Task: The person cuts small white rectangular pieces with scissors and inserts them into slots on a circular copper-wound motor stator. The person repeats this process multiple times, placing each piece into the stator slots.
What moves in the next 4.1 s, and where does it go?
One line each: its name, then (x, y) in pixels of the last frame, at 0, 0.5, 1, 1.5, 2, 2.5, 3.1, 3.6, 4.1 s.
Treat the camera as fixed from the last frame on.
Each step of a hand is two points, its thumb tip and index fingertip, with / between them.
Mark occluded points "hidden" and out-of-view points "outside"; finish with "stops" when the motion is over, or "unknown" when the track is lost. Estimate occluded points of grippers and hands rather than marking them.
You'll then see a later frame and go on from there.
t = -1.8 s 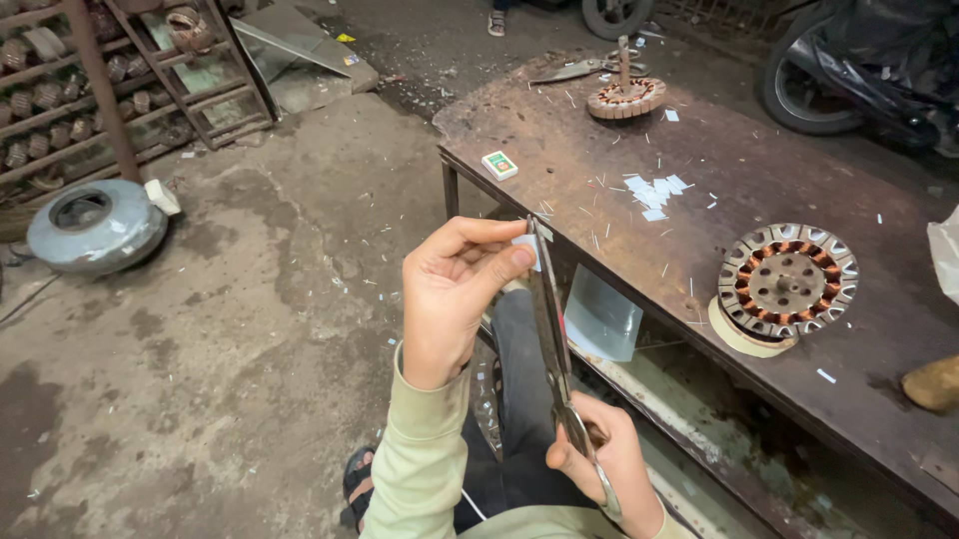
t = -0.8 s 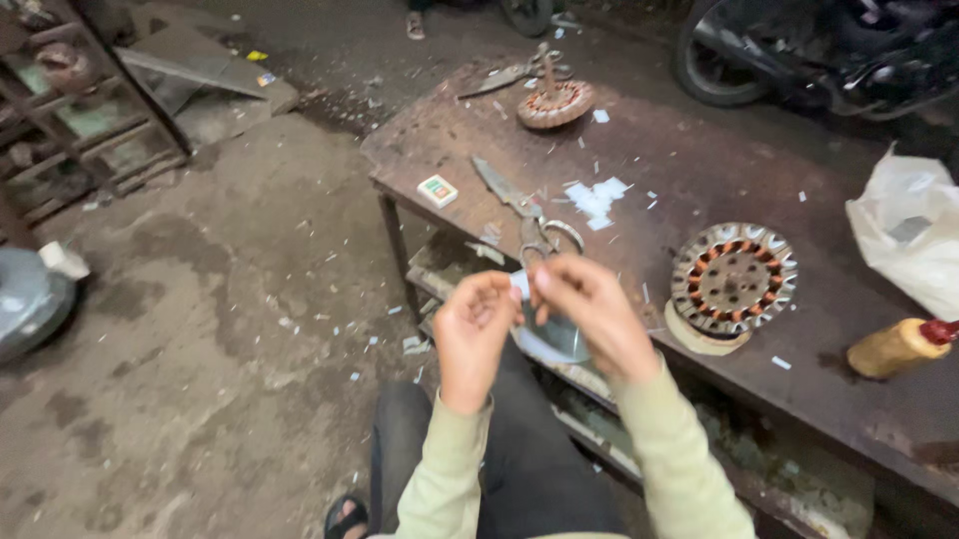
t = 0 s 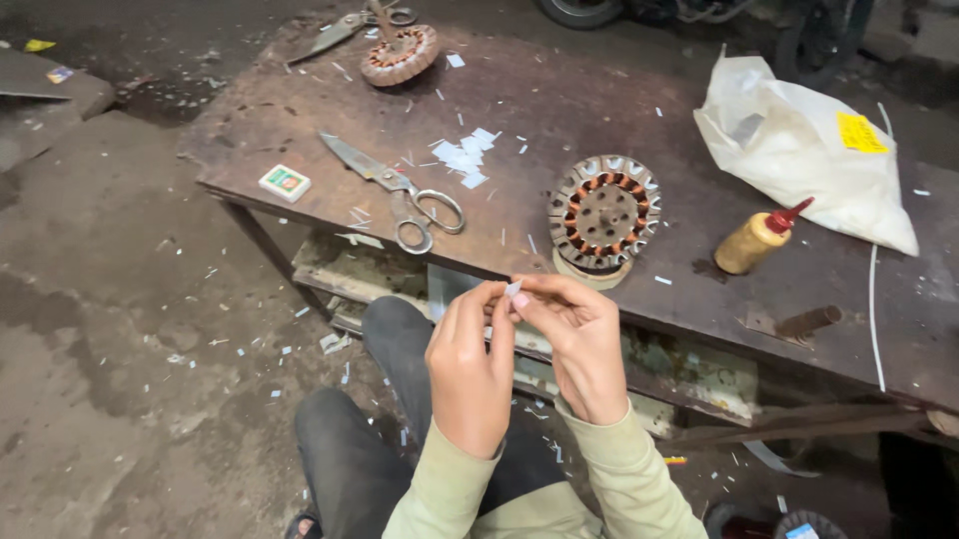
small white insulation piece: (512, 289) (525, 313) (512, 321) hidden hidden hidden hidden hidden hidden
left hand: (505, 307)/(498, 289) (525, 316)/(513, 319) (510, 309)/(494, 308) (551, 203)/(553, 177) (552, 213)/(556, 186) (551, 212)/(556, 182) (548, 215)/(551, 184) (562, 188)/(558, 174) (561, 186)/(556, 178)
right hand: (522, 303)/(519, 280) (538, 311)/(533, 300) (512, 331)/(518, 313) (570, 180)/(579, 170) (565, 172)/(578, 161) (560, 192)/(573, 174) (561, 192)/(560, 177) (574, 175)/(563, 156) (573, 175)/(565, 157)

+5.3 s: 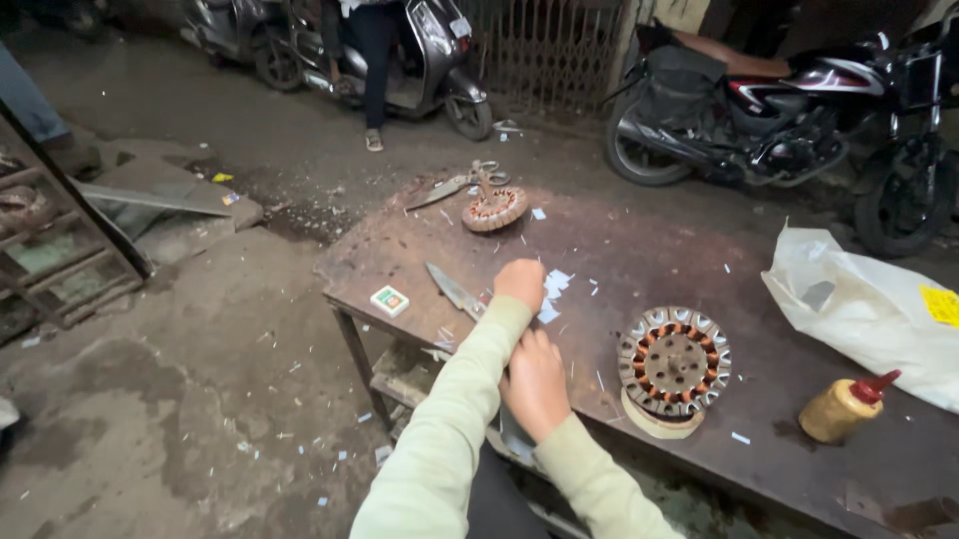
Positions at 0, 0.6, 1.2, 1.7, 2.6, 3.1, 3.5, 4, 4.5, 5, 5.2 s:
large metal scissors: (470, 305) (510, 395) (511, 445) (509, 446) (503, 452) (503, 452) (502, 449) stops
small white insulation piece: hidden (514, 268) (490, 387) (488, 394) (484, 400) (484, 403) (479, 404) (447, 406) (436, 393) (411, 397) (412, 400)
left hand: (543, 291)/(537, 282) (532, 266)/(525, 256) (495, 390)/(493, 378) (491, 397)/(490, 383) (485, 402)/(484, 391) (485, 408)/(486, 396) (488, 408)/(483, 396) (448, 413)/(442, 409) (441, 401)/(429, 403) (424, 400)/(415, 385) (427, 401)/(418, 389)
right hand: (494, 365)/(503, 340) (504, 431)/(527, 433) (494, 485)/(504, 494) (478, 484)/(507, 493) (477, 489)/(506, 499) (476, 496)/(507, 506) (483, 487)/(508, 508) stops

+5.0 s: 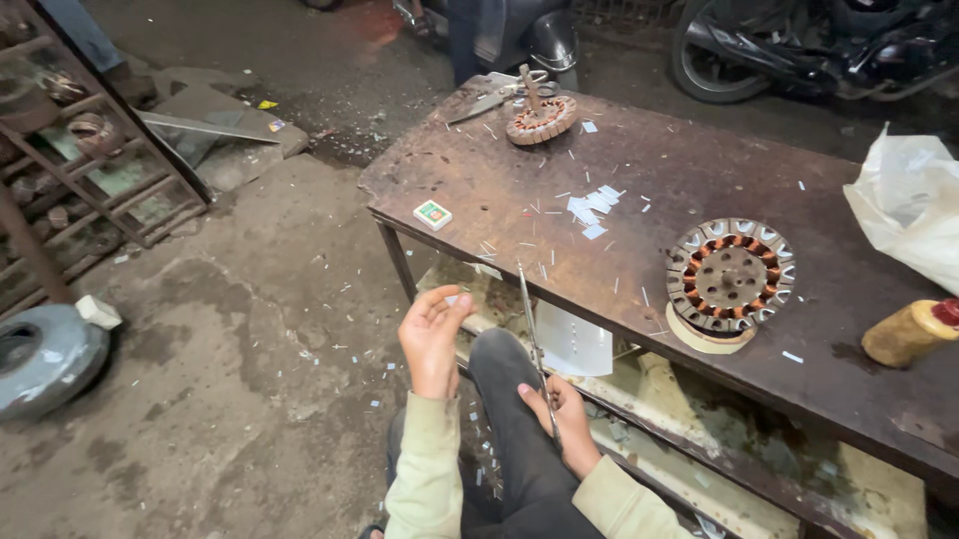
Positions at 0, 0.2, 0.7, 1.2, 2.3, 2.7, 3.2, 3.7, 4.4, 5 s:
large metal scissors: (538, 356) (540, 354) (525, 388) (513, 416) (534, 428) (534, 431) (537, 431) (539, 429) (546, 373) (528, 227)
small white insulation piece: (453, 299) (454, 302) (460, 304) (467, 307) (468, 303) (471, 310) (471, 310) (484, 297) (456, 292) (507, 301)
left hand: (465, 302)/(456, 289) (468, 303)/(460, 293) (479, 305)/(473, 291) (468, 312)/(462, 289) (472, 310)/(466, 287) (475, 314)/(480, 285) (468, 321)/(470, 298) (482, 304)/(477, 284) (449, 299)/(444, 282) (504, 312)/(497, 297)
right hand: (524, 389)/(546, 407) (526, 389)/(549, 405) (519, 433)/(532, 439) (519, 466)/(524, 469) (559, 493)/(540, 478) (550, 492)/(541, 483) (554, 489)/(541, 483) (563, 497)/(544, 478) (545, 434)/(569, 442) (540, 282)/(538, 275)

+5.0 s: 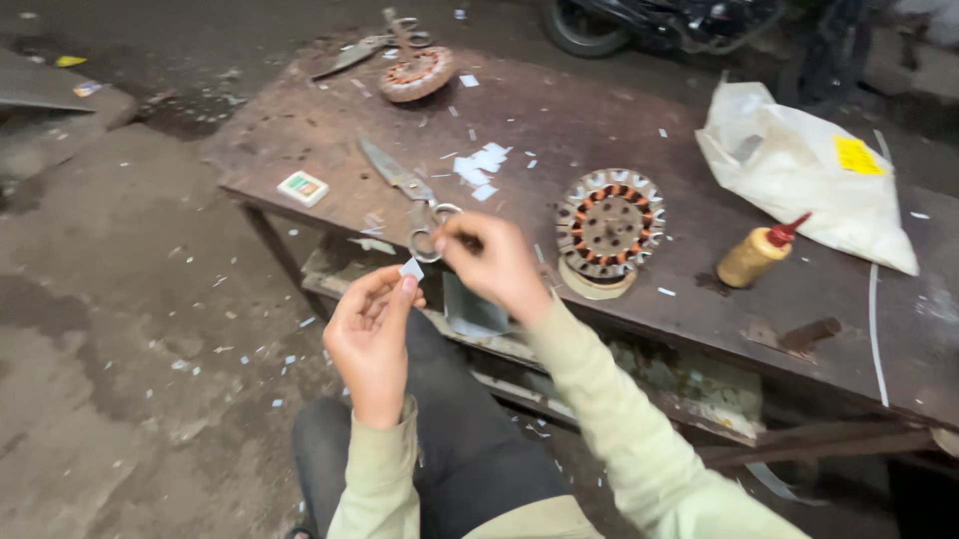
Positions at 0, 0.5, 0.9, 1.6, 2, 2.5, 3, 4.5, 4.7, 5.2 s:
large metal scissors: (415, 189) (415, 189) (415, 189) (415, 189) (415, 189) (415, 189) (415, 189) (475, 202) (479, 231) (480, 290)
small white insulation piece: (411, 271) (536, 298) (557, 290) (564, 252) (567, 232) (571, 211) hidden hidden hidden hidden
small white insulation piece: hidden hidden hidden hidden hidden hidden hidden hidden (420, 247) (404, 217)
left hand: (409, 283)/(399, 268) (525, 305)/(526, 297) (548, 288)/(527, 286) (563, 259)/(563, 237) (577, 255)/(576, 228) (579, 226)/(571, 213) (565, 217)/(563, 205) (484, 241)/(477, 232) (414, 241)/(407, 237) (415, 218)/(409, 205)
right hand: (444, 246)/(441, 239) (546, 291)/(546, 279) (558, 292)/(557, 275) (570, 222)/(570, 207) (571, 223)/(568, 191) (578, 202)/(572, 178) (586, 192)/(583, 161) (464, 265)/(483, 262) (481, 257)/(480, 270) (492, 316)/(476, 338)

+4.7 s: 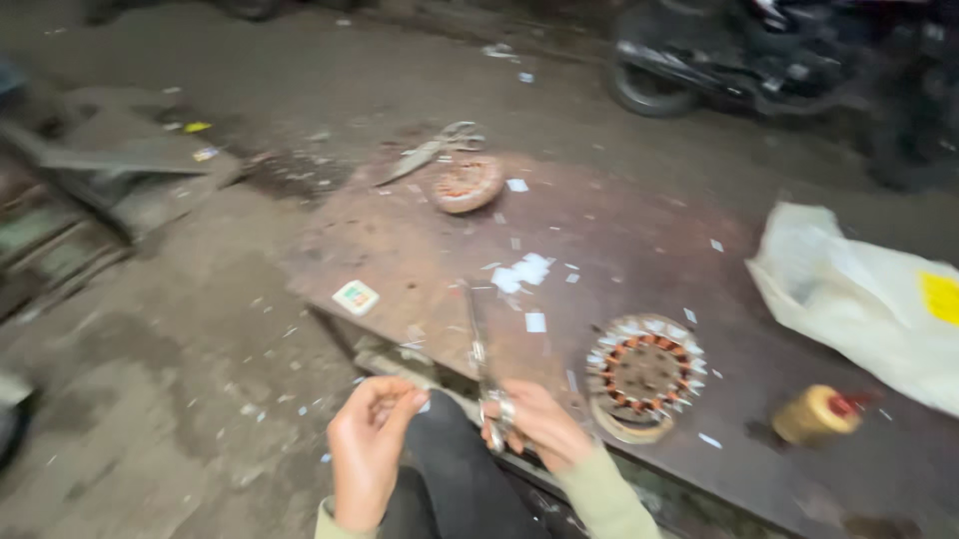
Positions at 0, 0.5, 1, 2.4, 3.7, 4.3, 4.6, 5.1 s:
large metal scissors: (485, 377) (490, 428) (472, 433) (453, 506) outside outside outside outside
small white insulation piece: (423, 401) (412, 358) (445, 372) (398, 398) (358, 457) (345, 466) (336, 472) (348, 459)
left hand: (417, 396)/(410, 390) (422, 361)/(417, 344) (445, 377)/(442, 364) (394, 406)/(394, 382) (372, 463)/(368, 443) (343, 467)/(342, 436) (339, 485)/(333, 451) (342, 469)/(340, 438)
right hand: (488, 404)/(488, 413) (503, 452)/(488, 472) (451, 477)/(482, 475) outside outside outside outside outside

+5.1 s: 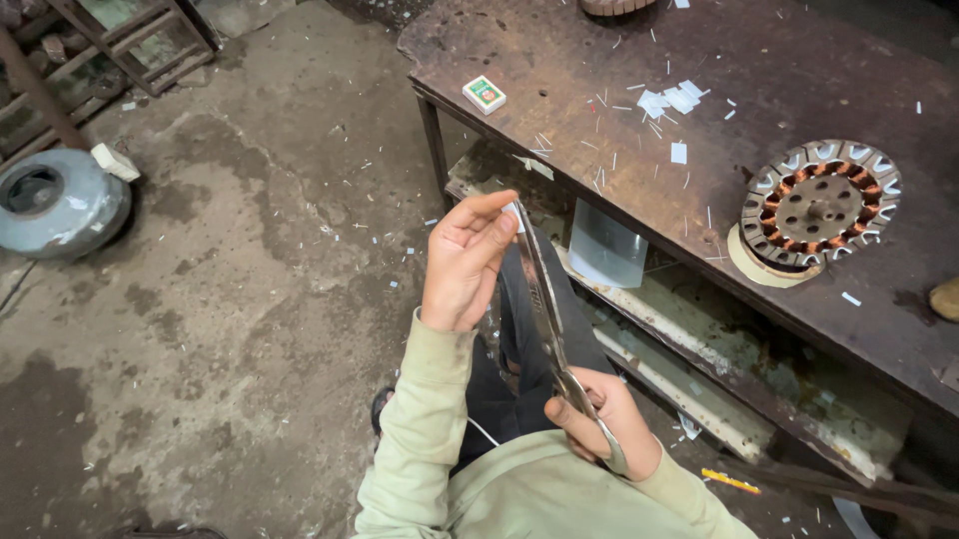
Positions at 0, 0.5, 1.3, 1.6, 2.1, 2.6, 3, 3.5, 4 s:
large metal scissors: (557, 359) (593, 153) (586, 133) stops
copper-wound stator with white inserts: (821, 201) (821, 201) (821, 201) (821, 201) (821, 201) (821, 201) (821, 201) (821, 201) (792, 219)
small white insulation piece: (514, 216) (519, 191) (596, 212) (602, 229) (622, 273) hidden hidden hidden (748, 212)
left hand: (509, 222)/(509, 195) (514, 202)/(509, 182) (586, 220)/(588, 208) (594, 235)/(592, 232) (613, 266)/(592, 258) (727, 247)/(721, 206) (736, 252)/(737, 212) (741, 241)/(744, 203) (750, 230)/(747, 206)
right hand: (549, 404)/(563, 417) (590, 207)/(620, 194) (613, 217)/(611, 202) (618, 226)/(610, 214) (624, 283)/(632, 266) (751, 211)/(763, 202) (744, 234)/(753, 218) (745, 226)/(748, 209) (761, 210)/(763, 167)

